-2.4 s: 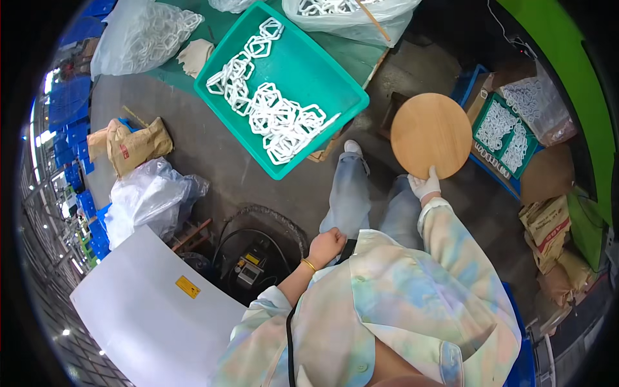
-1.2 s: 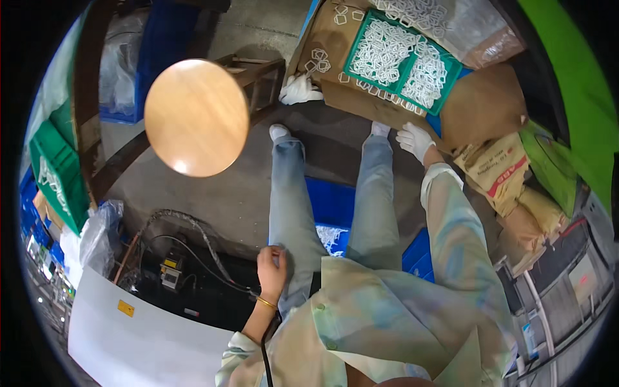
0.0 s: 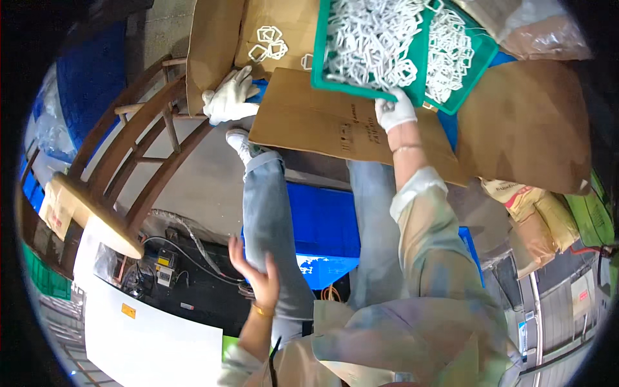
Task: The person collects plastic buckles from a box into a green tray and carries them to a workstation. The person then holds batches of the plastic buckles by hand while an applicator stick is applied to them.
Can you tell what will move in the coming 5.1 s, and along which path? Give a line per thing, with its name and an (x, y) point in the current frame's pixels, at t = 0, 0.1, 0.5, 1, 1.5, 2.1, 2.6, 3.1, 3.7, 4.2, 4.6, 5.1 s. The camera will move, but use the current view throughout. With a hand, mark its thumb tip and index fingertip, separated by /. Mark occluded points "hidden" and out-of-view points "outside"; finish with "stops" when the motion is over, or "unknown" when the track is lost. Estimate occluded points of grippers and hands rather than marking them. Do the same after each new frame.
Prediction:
green plastic tray: (372, 41) (377, 54) (456, 123) (501, 103) (514, 111) (504, 142) (277, 92) (233, 69) (248, 61) (250, 64) (245, 70) (245, 69)
heap of white plastic buckles: (372, 41) (376, 53) (449, 117) (478, 86) (442, 43) stops
handful of white plastic buckles: hidden hidden hidden hidden (403, 29) (403, 29) (403, 29) (376, 24) (388, 47) hidden hidden hidden
handful of white plastic buckles: hidden hidden (367, 75) (367, 75) (367, 75) (367, 75) (367, 75) (367, 75) (367, 75) (364, 73) (359, 68) (387, 80)
left hand: (269, 254)/(240, 240) (277, 205)/(242, 182) (418, 161)/(392, 117) (468, 132)/(450, 109) (462, 129)/(476, 134) (418, 182)/(421, 160) (230, 180)/(194, 119) (212, 137)/(166, 120) (230, 133)/(197, 111) (236, 126)/(206, 107) (233, 124)/(204, 109) (238, 123)/(208, 104)
right hand: (390, 84)/(392, 87) (402, 103)/(404, 102) (475, 176)/(474, 173) (536, 135)/(537, 136) (528, 94)/(547, 94) (540, 199)/(568, 190) (422, 97)/(436, 70) (388, 46)/(375, 18) (391, 53)/(397, 49) (364, 83)/(389, 72) (345, 66)/(382, 63) (387, 74)/(392, 73)

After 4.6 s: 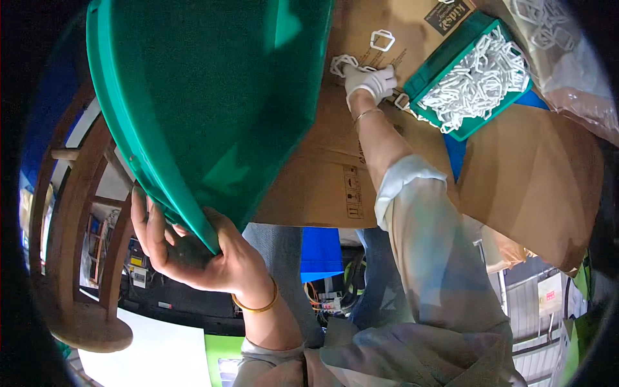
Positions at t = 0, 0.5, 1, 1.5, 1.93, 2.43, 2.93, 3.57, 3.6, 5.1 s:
green plastic tray: (208, 106) (206, 108) (221, 97) (215, 95) (213, 90) (309, 92) (317, 84) (392, 60) (385, 57) (457, 57)
green plastic tray: (468, 76) (468, 76) (468, 76) (468, 76) (468, 76) (468, 76) (468, 76) (468, 76) (468, 76) (480, 147)
heap of white plastic buckles: (474, 81) (474, 81) (474, 81) (474, 81) (474, 81) (474, 81) (474, 81) (474, 81) (474, 81) (492, 159)
handful of white plastic buckles: (366, 74) (401, 98) hidden hidden hidden hidden hidden hidden hidden hidden
handful of white plastic buckles: (341, 66) (341, 66) (349, 72) (380, 42) outside (432, 26) (423, 32) hidden hidden hidden
left hand: (198, 210)/(148, 210) (206, 207)/(152, 198) (213, 204)/(157, 199) (209, 202)/(155, 193) (215, 204)/(163, 193) (275, 208)/(228, 184) (277, 190)/(252, 148) (316, 64)/(312, 34) (310, 61)/(306, 33) (435, 193)/(415, 152)
right hand: (346, 66)/(393, 69) (400, 88)/(405, 86) (353, 72)/(373, 65) (391, 40)/(393, 40) outside (428, 13)/(429, 12) (411, 32)/(414, 32) (449, 147)/(443, 139) (448, 142)/(441, 134) (458, 207)/(450, 192)

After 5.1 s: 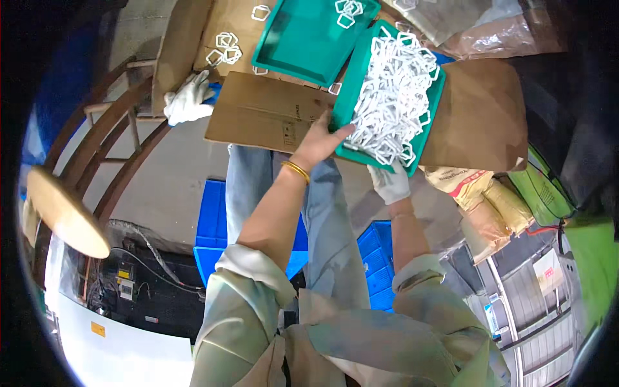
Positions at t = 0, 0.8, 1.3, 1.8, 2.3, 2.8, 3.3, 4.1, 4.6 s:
green plastic tray: hidden hidden hidden hidden outside (557, 239) (518, 193) (472, 135) (418, 114)
green plastic tray: (390, 98) (354, 150) (413, 192) (477, 193) (540, 239) (507, 282) (508, 245) (508, 188) hidden
heap of white plastic buckles: (394, 97) (352, 146) (370, 161) (367, 170) (401, 184) (480, 255) (522, 260) (518, 198) hidden
left hand: (354, 126)/(339, 109) (316, 234)/(303, 200) (338, 226)/(321, 201) (356, 242)/(332, 224) (361, 243)/(334, 221) (375, 271)/(356, 231) (357, 298)/(350, 257) (465, 173)/(455, 166) (468, 151)/(462, 142)
right hand: (395, 157)/(385, 147) (419, 208)/(401, 194) (441, 113)/(436, 110) unknown

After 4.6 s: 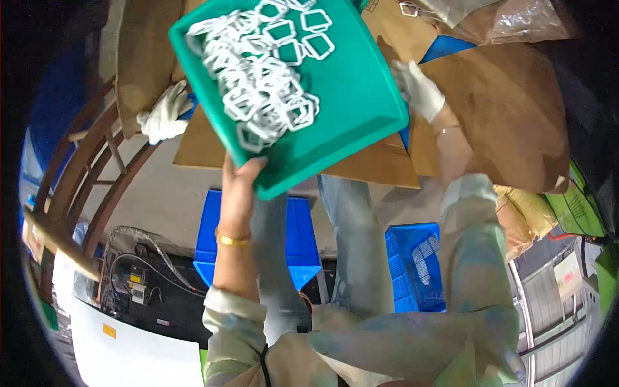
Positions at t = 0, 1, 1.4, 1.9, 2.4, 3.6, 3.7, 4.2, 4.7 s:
green plastic tray: (288, 85) (243, 123) (257, 102) (259, 106) (256, 102) (257, 101) (249, 105) (240, 111) (233, 113)
handful of white plastic buckles: (409, 9) (443, 24) (385, 54) hidden hidden hidden hidden hidden hidden
left hand: (264, 159)/(255, 134) (254, 193)/(231, 174) (257, 179)/(231, 151) (253, 178)/(231, 151) (261, 176)/(234, 146) (263, 176)/(235, 151) (265, 174)/(238, 150) (257, 175)/(239, 156) (255, 178)/(232, 157)
right hand: (421, 63)/(396, 62) (444, 23)/(448, 29) (408, 49)/(398, 37) (404, 20)/(408, 9) (408, 48)/(414, 42) (385, 92)/(386, 90) (395, 96)/(394, 96) (408, 107)/(408, 114) (402, 97)/(400, 101)

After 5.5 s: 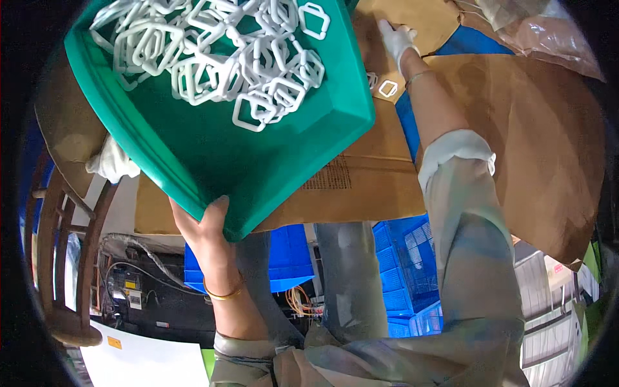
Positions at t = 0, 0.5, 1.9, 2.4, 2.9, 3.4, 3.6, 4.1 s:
green plastic tray: (224, 102) (212, 119) (218, 110) (228, 97) (221, 97) (274, 122) (303, 75) (328, 63)
left hand: (221, 199)/(190, 167) (211, 214)/(182, 187) (209, 205)/(187, 181) (214, 197)/(193, 172) (211, 201)/(184, 166) (228, 201)/(204, 152) (246, 146)/(229, 106) (285, 123)/(244, 80)
right hand: (377, 21)/(402, 26) (409, 35)/(420, 33) (414, 30)/(420, 42) (422, 20)/(431, 21) (379, 22)/(400, 3) (360, 152)/(339, 142) (359, 157)/(340, 158) (356, 129)/(350, 129)

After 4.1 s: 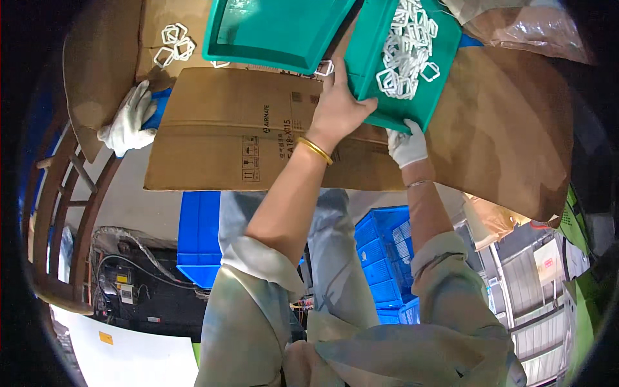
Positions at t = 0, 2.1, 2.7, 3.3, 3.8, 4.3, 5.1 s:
green plastic tray: (401, 60) (382, 59) (374, 59) (374, 61) (384, 53) (390, 49) (381, 43)
handful of white plastic buckles: (325, 68) (329, 73) (323, 79) (325, 82) (351, 138) hidden hidden
left hand: (372, 103)/(333, 55) (401, 118)/(358, 91) (389, 115)/(346, 92) (388, 113)/(358, 88) (352, 89)/(330, 81) (343, 88)/(345, 88) (213, 65)/(208, 60)
right hand: (405, 118)/(399, 117) (343, 68)/(365, 62) (350, 84)/(352, 83) (371, 123)/(368, 122) (376, 139)/(375, 140) (385, 84)/(384, 74) (329, 108)/(340, 100)

